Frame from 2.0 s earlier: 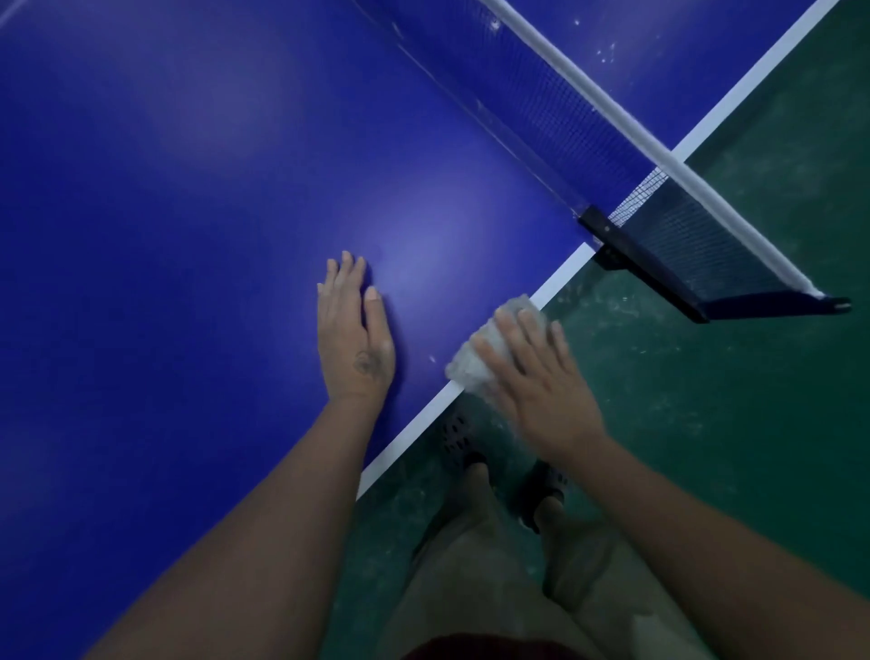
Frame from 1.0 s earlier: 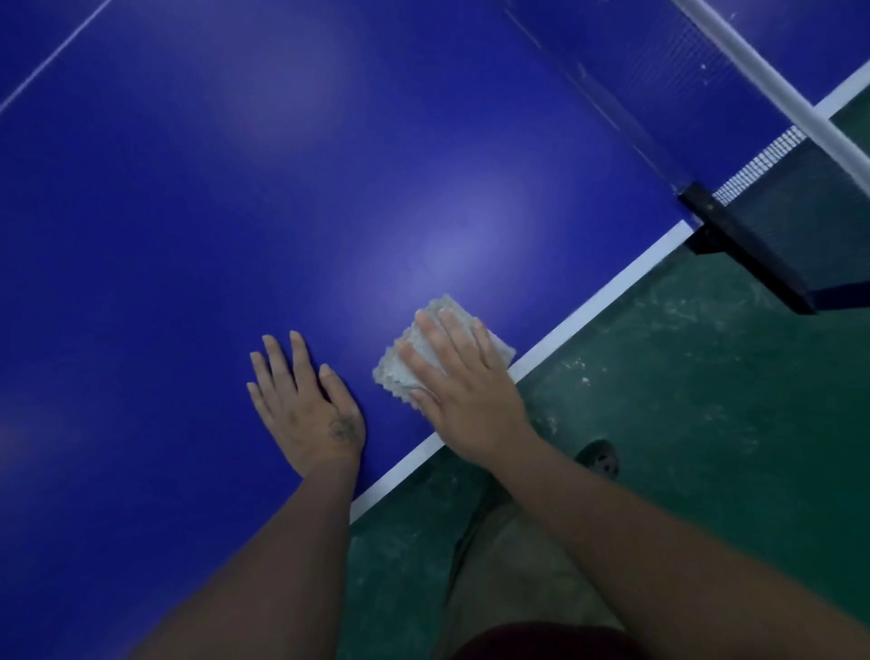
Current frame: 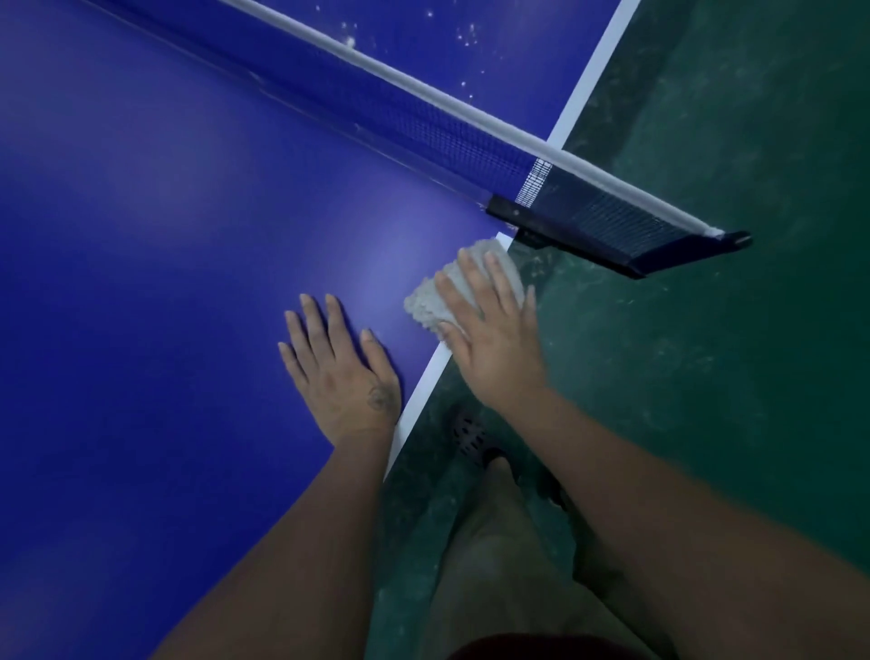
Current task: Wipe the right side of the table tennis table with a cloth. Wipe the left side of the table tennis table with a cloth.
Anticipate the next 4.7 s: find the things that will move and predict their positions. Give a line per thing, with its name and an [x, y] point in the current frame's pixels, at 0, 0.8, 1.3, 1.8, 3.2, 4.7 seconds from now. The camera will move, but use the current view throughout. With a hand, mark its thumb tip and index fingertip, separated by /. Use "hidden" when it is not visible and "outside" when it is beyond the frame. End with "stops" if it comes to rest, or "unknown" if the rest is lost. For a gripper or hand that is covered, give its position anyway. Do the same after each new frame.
light gray cleaning cloth: [466, 288] [653, 418] outside outside [373, 298] [523, 411]
left hand: [357, 334]/[318, 303] [470, 416]/[430, 371] [770, 418]/[715, 347] outside [361, 406]/[314, 417] [357, 417]/[314, 427]
right hand: [444, 318]/[446, 272] [651, 405]/[638, 381] outside outside [391, 273]/[355, 277] [551, 358]/[492, 408]

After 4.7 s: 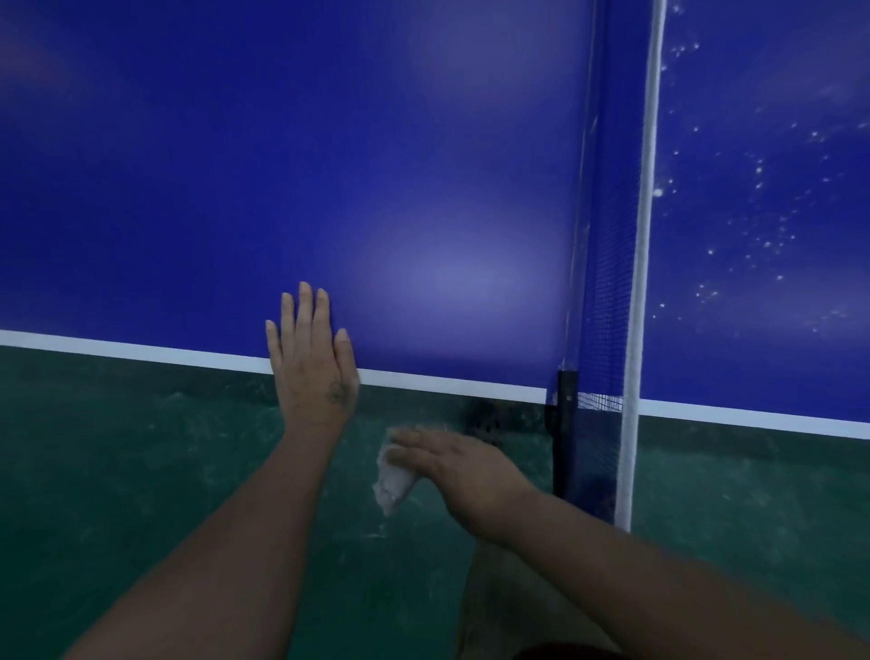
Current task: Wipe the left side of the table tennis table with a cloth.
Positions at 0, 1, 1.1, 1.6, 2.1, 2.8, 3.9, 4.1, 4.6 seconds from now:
light gray cleaning cloth: [398, 474] [809, 379] [784, 357] [702, 354] [671, 309] [648, 228] [667, 17] [643, 18] outside
left hand: [335, 330]/[311, 295] [761, 376]/[738, 333] [755, 382]/[726, 346] [639, 360]/[608, 323] [655, 359]/[607, 317] [649, 298]/[610, 261] [645, 120]/[610, 87] [644, 122]/[609, 92] [635, 132]/[606, 96]
right hand: [454, 478]/[390, 445] [836, 402]/[811, 349] [817, 382]/[796, 331] [681, 393]/[660, 343] [654, 342]/[642, 286] [635, 260]/[613, 209] [663, 20]/outside [638, 31]/outside outside

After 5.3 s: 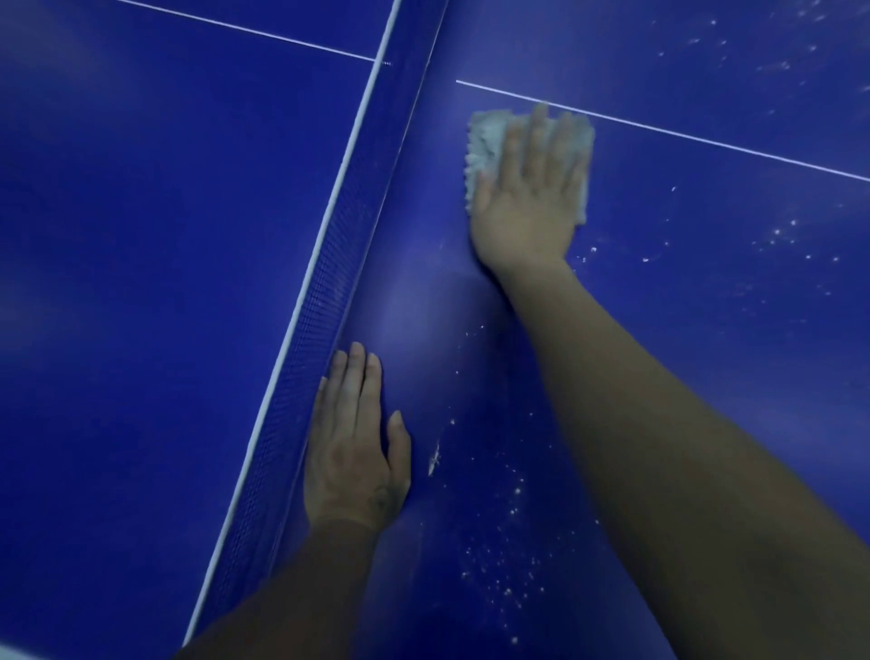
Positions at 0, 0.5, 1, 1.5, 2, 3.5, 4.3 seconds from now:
light gray cleaning cloth: [529, 166] [629, 196] [588, 252] [465, 257] [486, 270] [513, 441] [583, 494]
left hand: [387, 410]/[360, 358] [383, 409]/[358, 357] [388, 409]/[361, 358] [384, 409]/[359, 358] [378, 408]/[358, 358] [361, 535]/[329, 479] [343, 538]/[326, 480]
right hand: [487, 167]/[526, 119] [592, 186]/[650, 153] [553, 268]/[587, 218] [434, 279]/[451, 220] [444, 282]/[479, 229] [477, 465]/[501, 404] [540, 515]/[570, 454]

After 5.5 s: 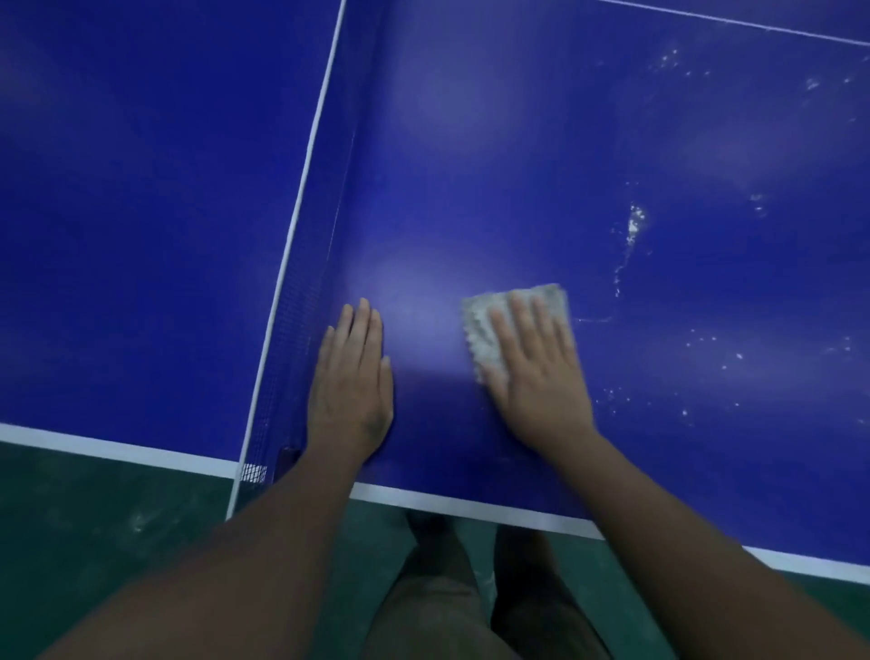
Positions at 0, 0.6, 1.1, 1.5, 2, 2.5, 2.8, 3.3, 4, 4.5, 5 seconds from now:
light gray cleaning cloth: [518, 333] [497, 413] [453, 403] [608, 438] [595, 434] [537, 442] [704, 466] [632, 377] [679, 312] [594, 272] [632, 262]
left hand: [378, 356]/[365, 312] [370, 361]/[362, 319] [369, 361]/[360, 317] [368, 361]/[361, 318] [371, 363]/[361, 320] [375, 364]/[363, 320] [480, 310]/[458, 267] [506, 293]/[474, 252] [499, 290]/[473, 251] stops
right hand: [492, 358]/[503, 309] [474, 441]/[484, 387] [420, 423]/[441, 371] [572, 447]/[607, 408] [566, 451]/[584, 403] [508, 463]/[522, 410] [666, 482]/[693, 436] [608, 399]/[620, 350] [649, 329]/[669, 287] [565, 290]/[576, 244] [599, 273]/[624, 231]

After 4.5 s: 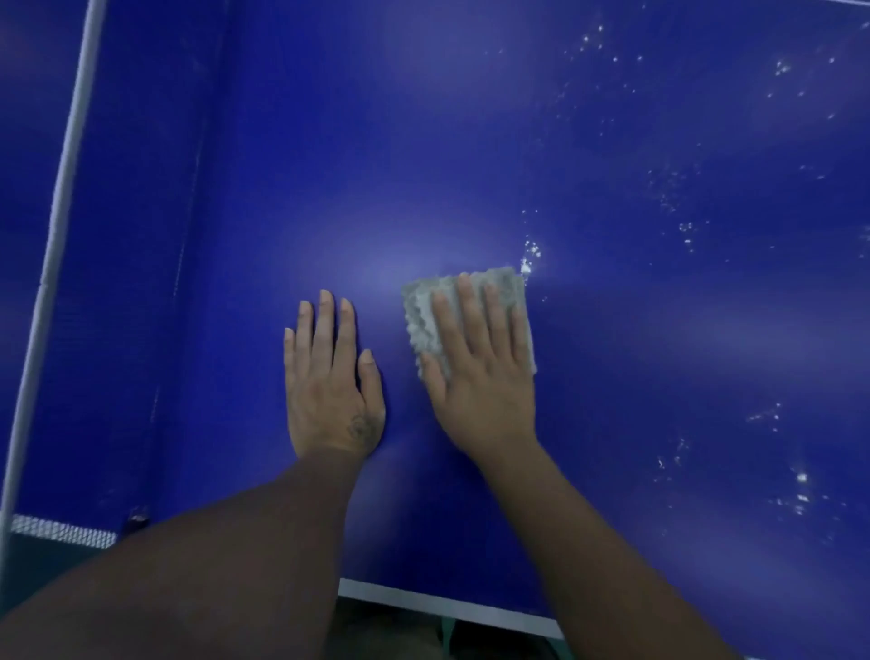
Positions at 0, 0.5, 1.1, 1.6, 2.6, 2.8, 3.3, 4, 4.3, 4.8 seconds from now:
light gray cleaning cloth: [470, 325] [515, 315] [590, 302] [627, 190] [479, 71] [586, 37] outside [645, 49] [644, 75] [696, 119]
left hand: [356, 349]/[331, 303] [356, 351]/[331, 302] [369, 305]/[344, 261] [406, 184]/[365, 130] [403, 188]/[366, 138] stops
right hand: [435, 347]/[451, 292] [476, 327]/[509, 276] [540, 319]/[584, 267] [578, 207]/[627, 162] [441, 89]/[462, 38] [540, 56]/[574, 4] [554, 7]/outside [597, 65]/[637, 16] [602, 74]/[646, 47] [645, 121]/[700, 86]

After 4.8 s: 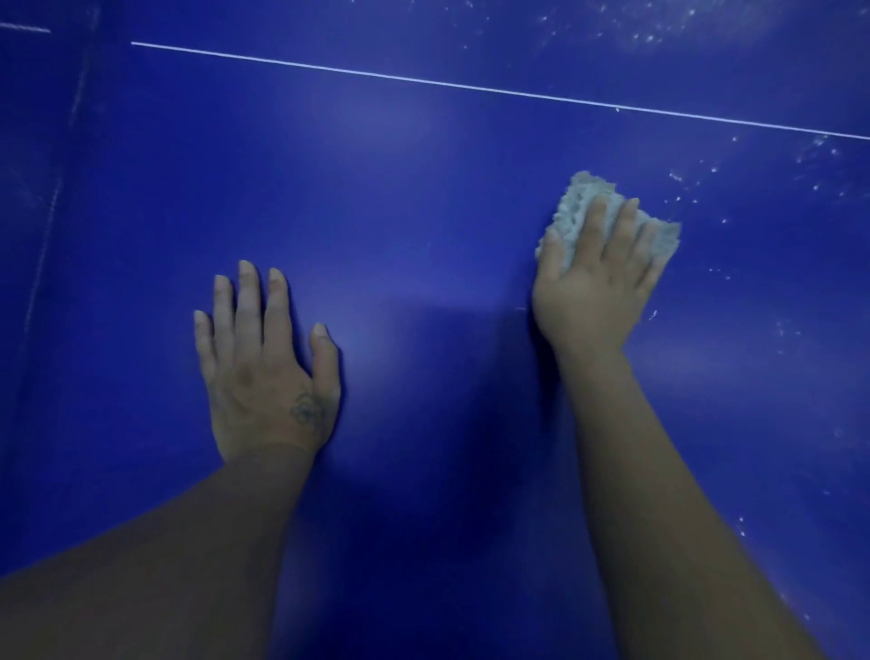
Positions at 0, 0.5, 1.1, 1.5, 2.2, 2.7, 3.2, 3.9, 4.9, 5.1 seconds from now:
light gray cleaning cloth: [608, 234] [634, 289] [628, 367] [589, 432] [651, 444] [633, 512] [538, 584] [611, 612] outside outside
left hand: [309, 324]/[257, 272] [311, 323]/[259, 272] [379, 526]/[335, 462] [382, 564]/[349, 497] [381, 563]/[350, 496] [381, 565]/[349, 498] [381, 564]/[346, 497] [381, 564]/[347, 499] outside/[376, 602] outside/[390, 635]
right hand: [559, 237]/[605, 201] [589, 297]/[634, 255] [579, 377]/[623, 332] [549, 455]/[575, 394] [605, 467]/[636, 405] [592, 538]/[615, 471] [497, 617]/[517, 542] [570, 638]/[596, 569] outside outside

